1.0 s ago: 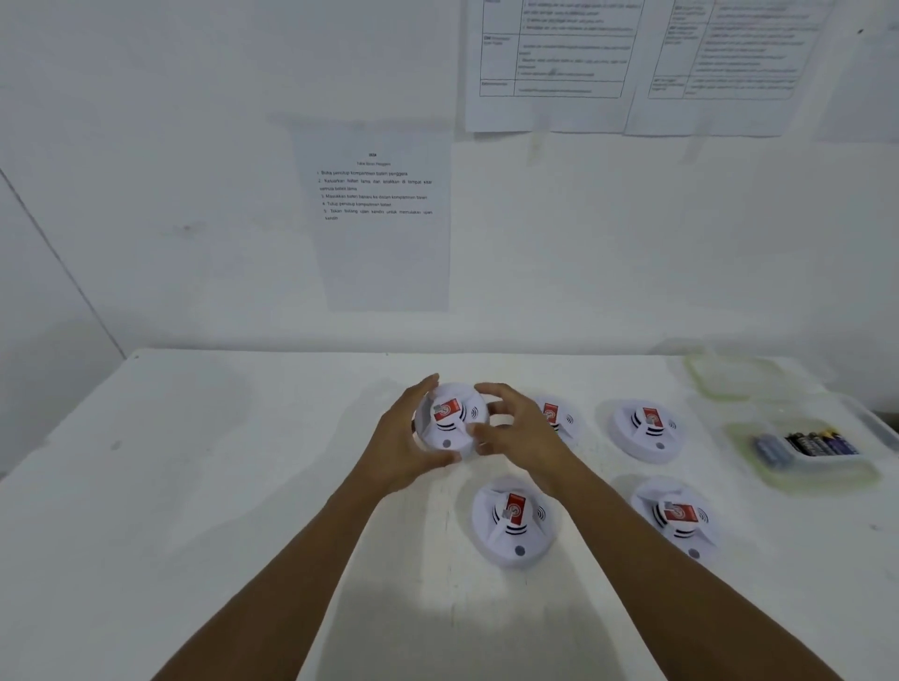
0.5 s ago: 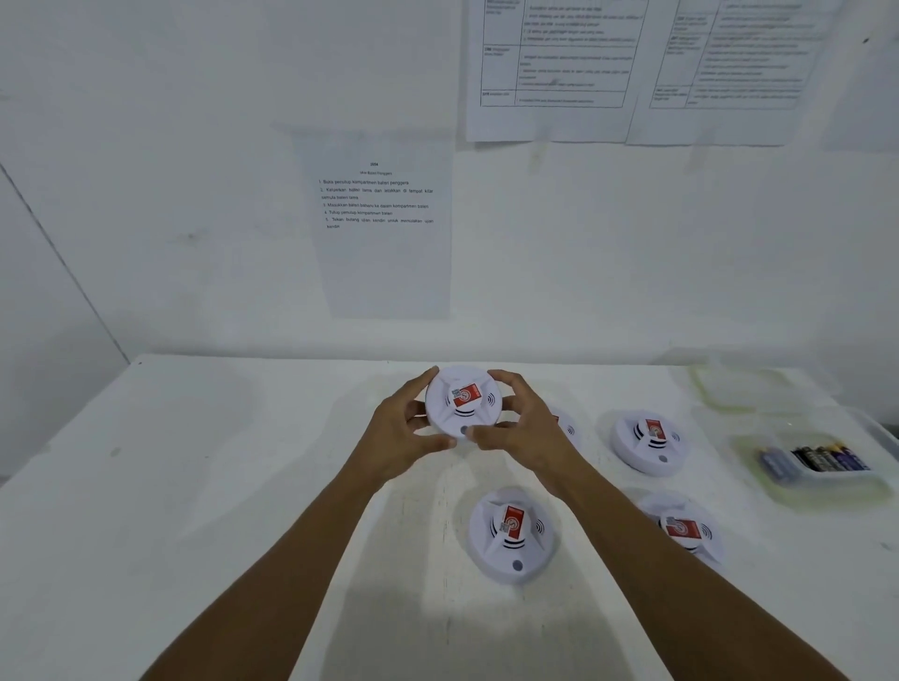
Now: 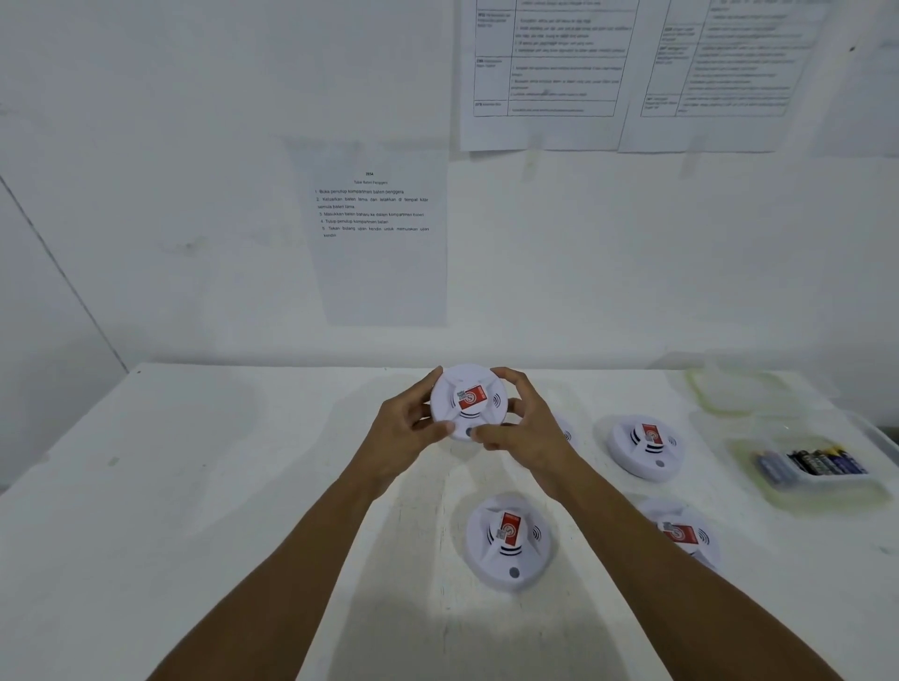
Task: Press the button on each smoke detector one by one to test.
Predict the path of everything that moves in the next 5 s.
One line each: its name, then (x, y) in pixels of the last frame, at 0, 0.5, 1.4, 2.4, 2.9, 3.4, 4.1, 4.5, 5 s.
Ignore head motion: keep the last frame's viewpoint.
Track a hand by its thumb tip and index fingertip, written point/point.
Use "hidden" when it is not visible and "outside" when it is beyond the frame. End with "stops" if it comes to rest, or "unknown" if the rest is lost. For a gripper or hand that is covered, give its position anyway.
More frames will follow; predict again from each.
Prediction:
white round smoke detector: (469, 402) (464, 398) (458, 405) (454, 411) (454, 413) (457, 416) (455, 421) (452, 418) (448, 431)
left hand: (457, 423)/(448, 372) (454, 414)/(443, 367) (432, 399)/(438, 372) (425, 409)/(430, 387) (426, 412)/(432, 388) (436, 438)/(432, 388) (441, 453)/(435, 396) (437, 450)/(429, 393) (444, 452)/(429, 413)
right hand: (467, 433)/(485, 376) (461, 424)/(481, 371) (483, 409)/(480, 376) (477, 415)/(479, 386) (475, 417)/(480, 387) (479, 427)/(480, 392) (473, 455)/(479, 397) (469, 453)/(477, 395) (471, 450)/(472, 432)

